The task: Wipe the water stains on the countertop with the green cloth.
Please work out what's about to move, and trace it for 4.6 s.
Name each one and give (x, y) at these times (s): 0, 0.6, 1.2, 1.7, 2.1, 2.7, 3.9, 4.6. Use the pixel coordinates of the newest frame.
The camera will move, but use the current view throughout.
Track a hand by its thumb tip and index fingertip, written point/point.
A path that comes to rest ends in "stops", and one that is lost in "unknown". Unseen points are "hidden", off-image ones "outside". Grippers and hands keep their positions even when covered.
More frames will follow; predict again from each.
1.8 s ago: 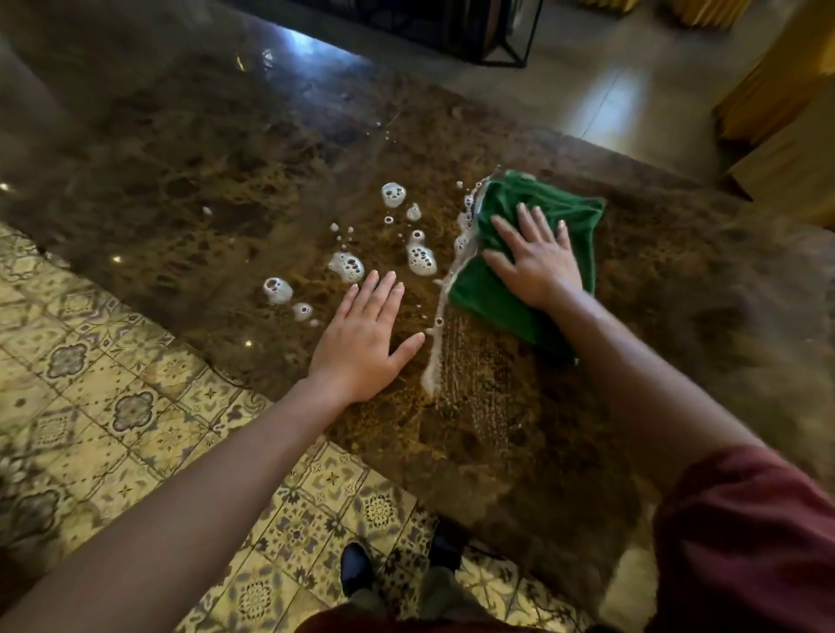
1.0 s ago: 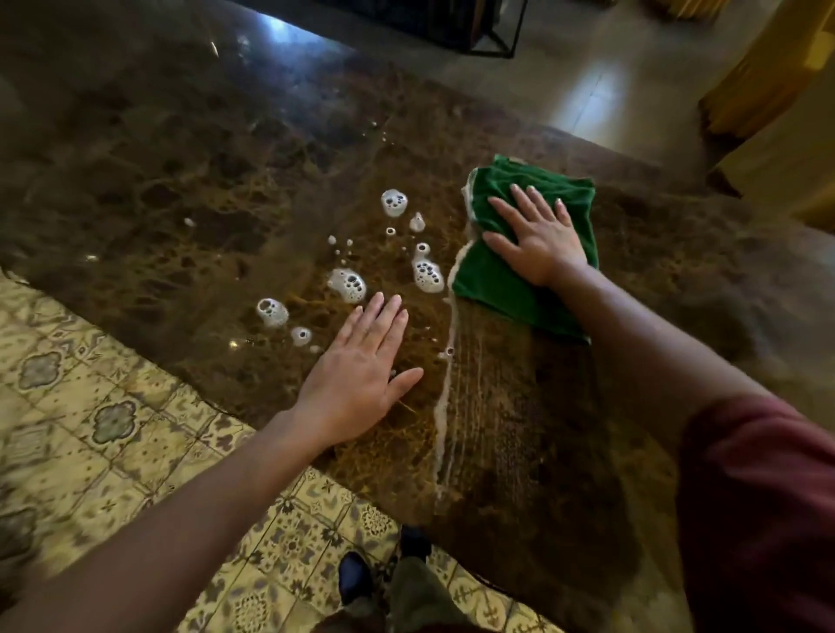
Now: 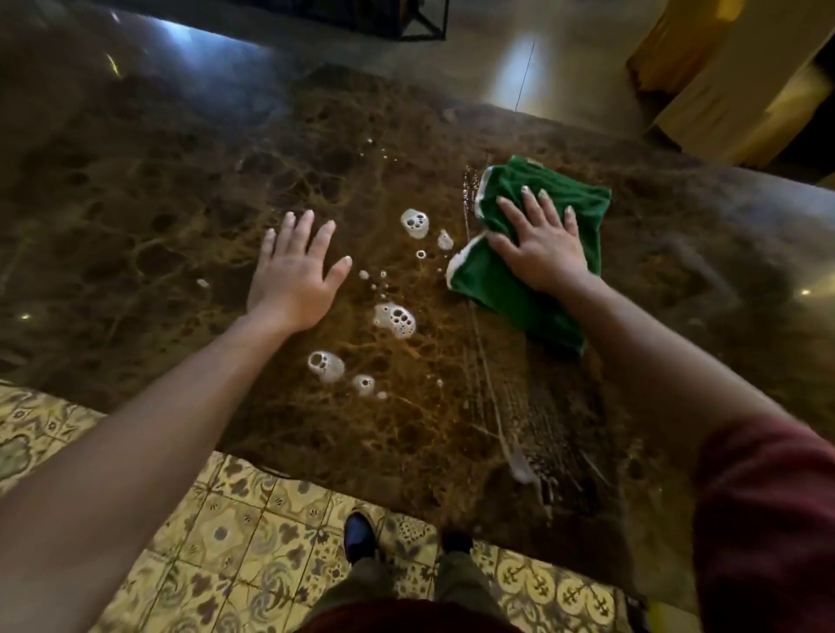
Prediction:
green cloth: (535, 251) (506, 361) (448, 325) (509, 226) (487, 431) (481, 392) (415, 322) (415, 321)
left hand: (345, 257)/(326, 222) (341, 258)/(324, 221) (333, 258)/(324, 221) (333, 257)/(325, 221) (337, 256)/(326, 222) (335, 255)/(325, 222) (320, 249)/(320, 222) (319, 251)/(319, 219)
right hand: (490, 235)/(504, 203) (470, 334)/(483, 295) (409, 315)/(408, 279) (471, 204)/(490, 180) (441, 416)/(453, 363) (436, 379)/(443, 330) (374, 291)/(399, 254) (379, 290)/(403, 251)

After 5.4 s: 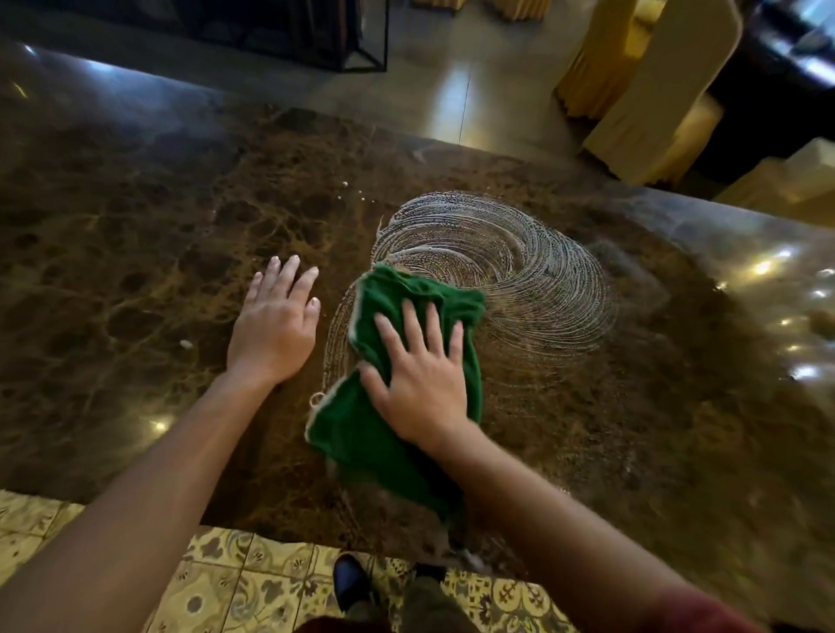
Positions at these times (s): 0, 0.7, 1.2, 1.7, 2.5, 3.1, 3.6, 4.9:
green cloth: (402, 385) (497, 431) (548, 427) (645, 404) (723, 366) (824, 429) (694, 425) (473, 314)
left hand: (311, 298)/(307, 265) (316, 297)/(309, 267) (547, 384)/(551, 335) (744, 324)/(705, 357) outside (825, 407)/(800, 400) (638, 384)/(622, 365) (320, 248)/(294, 226)
right hand: (364, 363)/(382, 314) (476, 396)/(478, 374) (636, 385)/(585, 361) (708, 367)/(652, 363) (725, 374)/(697, 324) outside (708, 332)/(706, 335) (420, 319)/(425, 275)

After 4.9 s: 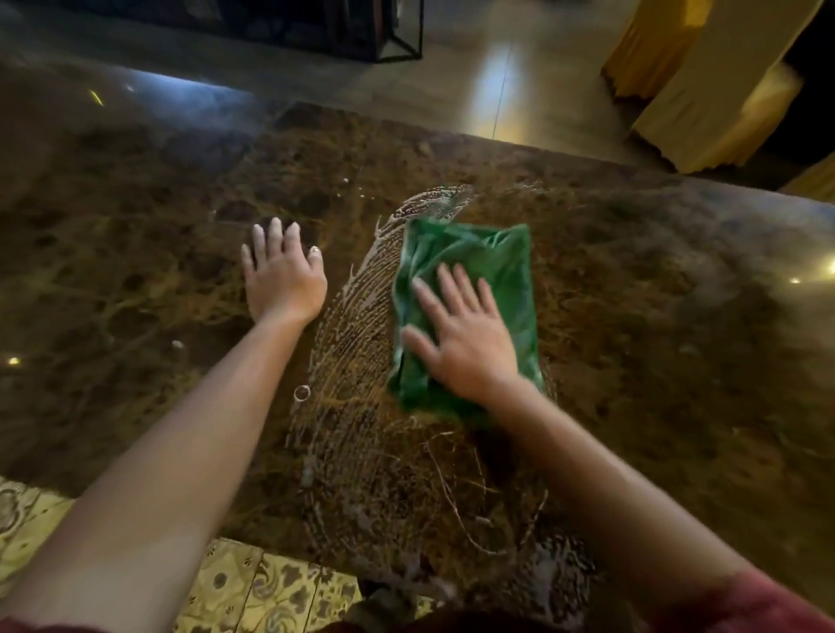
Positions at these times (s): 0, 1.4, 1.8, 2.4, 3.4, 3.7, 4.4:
green cloth: (467, 320) (494, 386) (472, 288) (401, 444) (420, 313) (380, 433) (382, 415)
left hand: (313, 247)/(290, 224) (309, 251)/(293, 226) (314, 245)/(299, 221) (262, 261)/(234, 236) (261, 261)/(235, 235) (262, 261)/(235, 237) (272, 263)/(235, 237)
right hand: (407, 325)/(419, 277) (539, 341)/(508, 318) (474, 256)/(474, 223) (389, 416)/(356, 392) (412, 285)/(422, 253) (352, 430)/(358, 368) (351, 409)/(364, 351)

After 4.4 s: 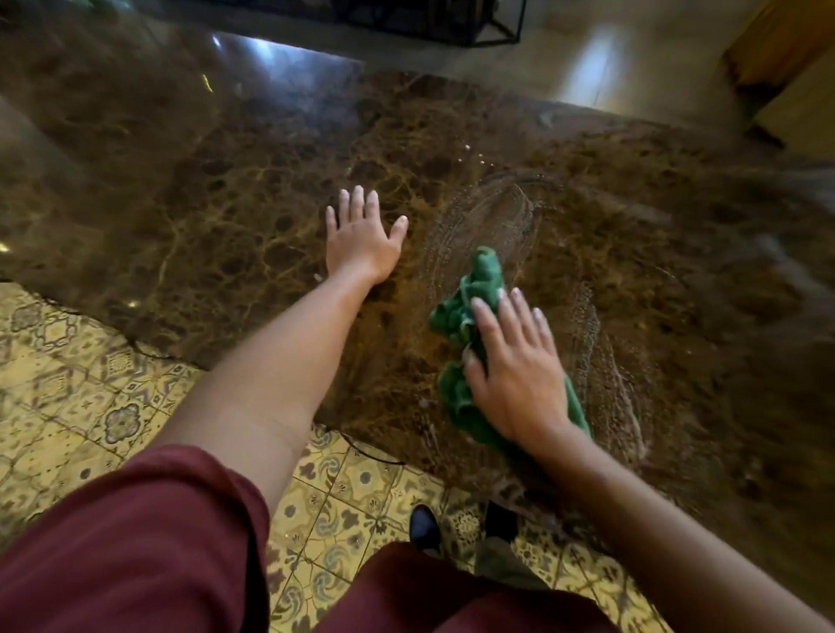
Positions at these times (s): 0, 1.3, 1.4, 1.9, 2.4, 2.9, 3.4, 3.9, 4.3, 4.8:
green cloth: (496, 359) (569, 418) (622, 397) outside outside outside outside outside outside (774, 500)
left hand: (401, 217)/(368, 193) (553, 302)/(551, 277) (615, 341)/(605, 299) outside outside (814, 312)/(774, 351) outside outside outside (469, 313)/(458, 302)
right hand: (470, 349)/(483, 300) (612, 374)/(596, 333) (677, 367)/(680, 324) outside outside outside outside outside outside (745, 543)/(734, 504)

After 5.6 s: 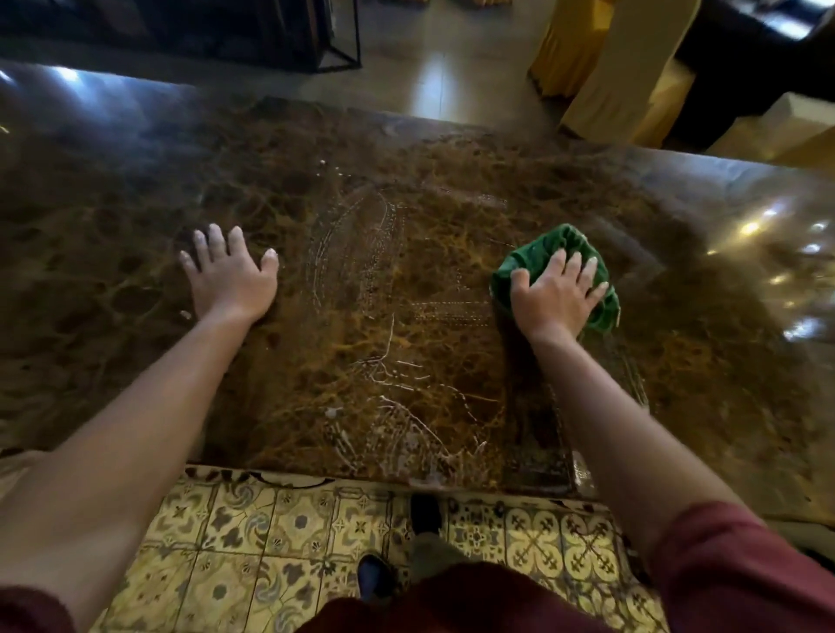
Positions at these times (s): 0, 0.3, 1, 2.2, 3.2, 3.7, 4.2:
green cloth: (557, 277) (464, 190) (351, 276) (446, 295) (280, 283) (292, 397) (398, 293)
left hand: (270, 252)/(233, 231) (268, 250)/(233, 230) (246, 246)/(228, 229) (257, 247)/(229, 230) (111, 281)/(112, 258) (92, 286)/(104, 259) (128, 288)/(111, 264)
right hand: (521, 271)/(564, 255) (439, 189)/(458, 168) (357, 288)/(328, 278) (422, 306)/(422, 272) (231, 288)/(240, 255) (261, 412)/(245, 408) (353, 290)/(373, 257)

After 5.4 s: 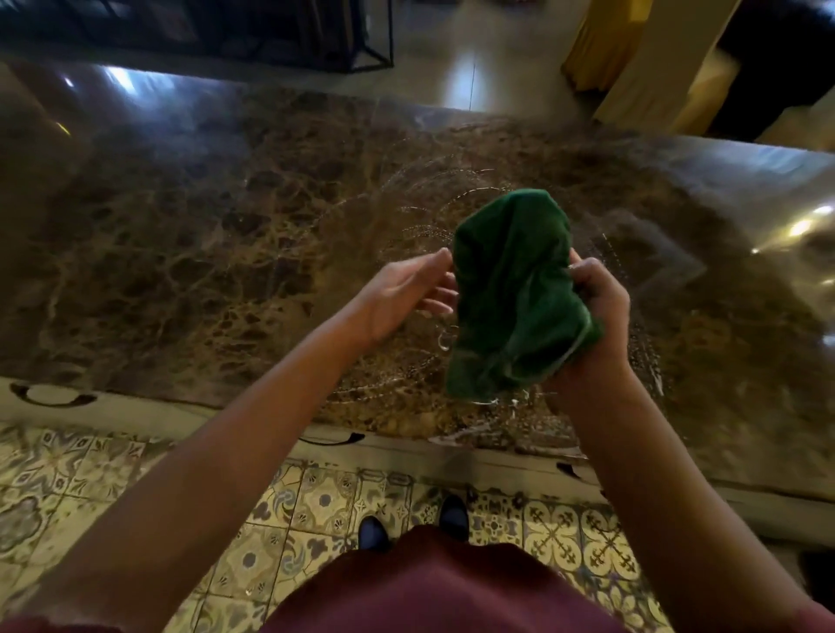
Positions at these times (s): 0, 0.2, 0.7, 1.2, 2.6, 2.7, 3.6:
green cloth: (515, 294) (548, 288) (534, 249) (545, 269) (696, 294) (747, 268) (676, 334)
left hand: (461, 253)/(472, 276) (481, 269)/(484, 267) (484, 103)/(500, 123) (598, 156)/(601, 177) (700, 201)/(737, 175) (752, 172)/(789, 152) (548, 230)/(571, 233)
right hand: (550, 274)/(532, 263) (584, 283)/(582, 277) (565, 312)/(578, 294) (570, 250)/(554, 241) (747, 281)/(745, 257) outside (631, 287)/(666, 271)

